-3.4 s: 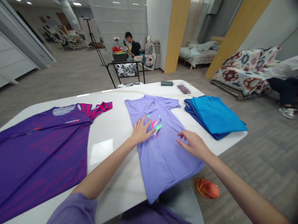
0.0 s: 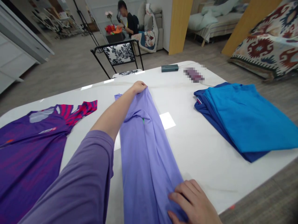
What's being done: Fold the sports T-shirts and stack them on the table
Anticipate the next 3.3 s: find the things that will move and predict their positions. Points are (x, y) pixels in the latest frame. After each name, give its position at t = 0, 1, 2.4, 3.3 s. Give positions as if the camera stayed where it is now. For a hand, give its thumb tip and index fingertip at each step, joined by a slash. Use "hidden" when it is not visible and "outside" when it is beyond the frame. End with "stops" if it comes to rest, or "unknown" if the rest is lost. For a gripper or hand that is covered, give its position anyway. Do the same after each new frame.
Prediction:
lavender T-shirt: (144, 149) (144, 192) hidden (142, 158)
left hand: (146, 87)/(146, 88) (134, 154)/(137, 137) unknown
right hand: (170, 210)/(170, 201) outside/(169, 221) unknown

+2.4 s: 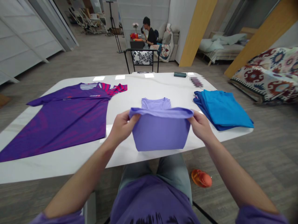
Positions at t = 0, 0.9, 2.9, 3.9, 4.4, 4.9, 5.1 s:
lavender T-shirt: (160, 128) (159, 120) (225, 104) stops
dark purple T-shirt with pink striped sleeve: (70, 116) (70, 116) (70, 116) (107, 130) (126, 128) (131, 127) (138, 126)
left hand: (138, 114)/(138, 120) (148, 103)/(140, 101) (102, 140)/(99, 132) (141, 170)/(139, 147) (145, 143)/(146, 130) (124, 139)/(121, 128) (137, 141)/(133, 128)
right hand: (185, 113)/(182, 119) (165, 103)/(172, 100) (185, 101)/(185, 94) (141, 95)/(143, 94) (176, 99)/(175, 98) unknown

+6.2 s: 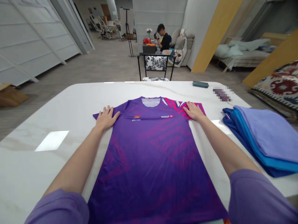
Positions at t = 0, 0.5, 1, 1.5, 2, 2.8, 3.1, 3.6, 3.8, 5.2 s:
dark purple T-shirt with pink striped sleeve: (154, 152) (158, 141) (159, 133) (156, 146) (155, 154) (154, 142) (156, 140) (150, 143) (150, 143) (162, 143)
left hand: (119, 113)/(113, 108) (142, 100)/(139, 96) (145, 104)/(143, 95) (112, 202)/(120, 182) (92, 133)/(92, 128) (105, 98)/(102, 97) (111, 107)/(109, 107) (101, 108)/(99, 110) (110, 113)/(108, 113) (101, 106)/(101, 104)
right hand: (183, 106)/(186, 102) (169, 97)/(172, 93) (168, 101)/(171, 92) (200, 181)/(204, 159) (152, 221)/(151, 189) (110, 221)/(112, 187) (112, 218)/(112, 187) (114, 217)/(111, 189) (114, 216)/(109, 190) outside/(116, 203)

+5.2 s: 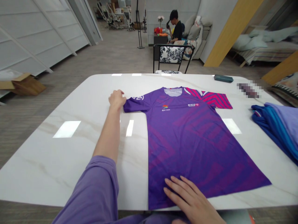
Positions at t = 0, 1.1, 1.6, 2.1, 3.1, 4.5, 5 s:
dark purple T-shirt with pink striped sleeve: (189, 137) (186, 138) (186, 138) (184, 138) (192, 141) (211, 145) (203, 140)
left hand: (127, 97)/(126, 94) (170, 162)/(170, 140) (150, 154)/(148, 140) (138, 101)/(132, 101) (193, 83)/(187, 85) outside/(228, 220) (195, 178)/(191, 160)
right hand: (173, 222)/(166, 188) (227, 166)/(232, 149) (230, 184)/(233, 164) (135, 223)/(146, 203) (171, 220)/(172, 216) (258, 212)/(247, 197) (215, 143)/(211, 141)

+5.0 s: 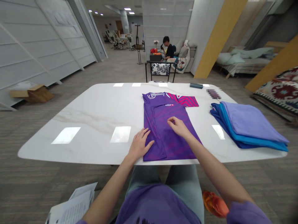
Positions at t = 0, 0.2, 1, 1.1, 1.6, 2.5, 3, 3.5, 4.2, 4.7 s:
dark purple T-shirt with pink striped sleeve: (169, 124) (169, 124) (169, 128) (169, 128) (167, 126) (168, 127) (169, 130) (169, 130) (163, 130) (166, 130)
left hand: (153, 141)/(152, 131) (152, 140)/(150, 130) (152, 142)/(149, 127) (152, 142)/(149, 127) (154, 145)/(150, 127) (154, 146)/(148, 127) (155, 144)/(150, 126) (155, 149)/(154, 131) (201, 101)/(196, 99) (195, 89)/(193, 93)
right hand: (168, 121)/(167, 121) (164, 98)/(164, 99) (164, 93)/(166, 93) (164, 93)/(166, 91) (146, 91)/(147, 93) (148, 91)/(148, 92) (147, 97)/(150, 94) (166, 107)/(171, 102) (205, 144)/(208, 143) (202, 144)/(203, 144)

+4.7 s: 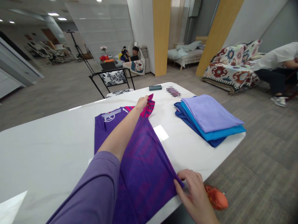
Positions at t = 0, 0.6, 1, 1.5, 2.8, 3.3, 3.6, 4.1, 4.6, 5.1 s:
dark purple T-shirt with pink striped sleeve: (137, 156) (129, 163) (129, 163) (129, 164) (126, 168) (125, 157) (126, 159) (133, 188) (122, 169) (130, 159)
left hand: (151, 97)/(150, 101) (100, 124)/(97, 124) (99, 125)/(94, 122) (101, 127)/(95, 127) (124, 110)/(122, 109) outside outside outside outside/(31, 205) (98, 156)/(98, 144)
right hand: (177, 182)/(177, 182) (152, 219)/outside (149, 216)/(146, 213) (150, 202)/(147, 188) (147, 216)/(144, 200) outside outside outside (112, 164)/(116, 155) (116, 142)/(120, 130)

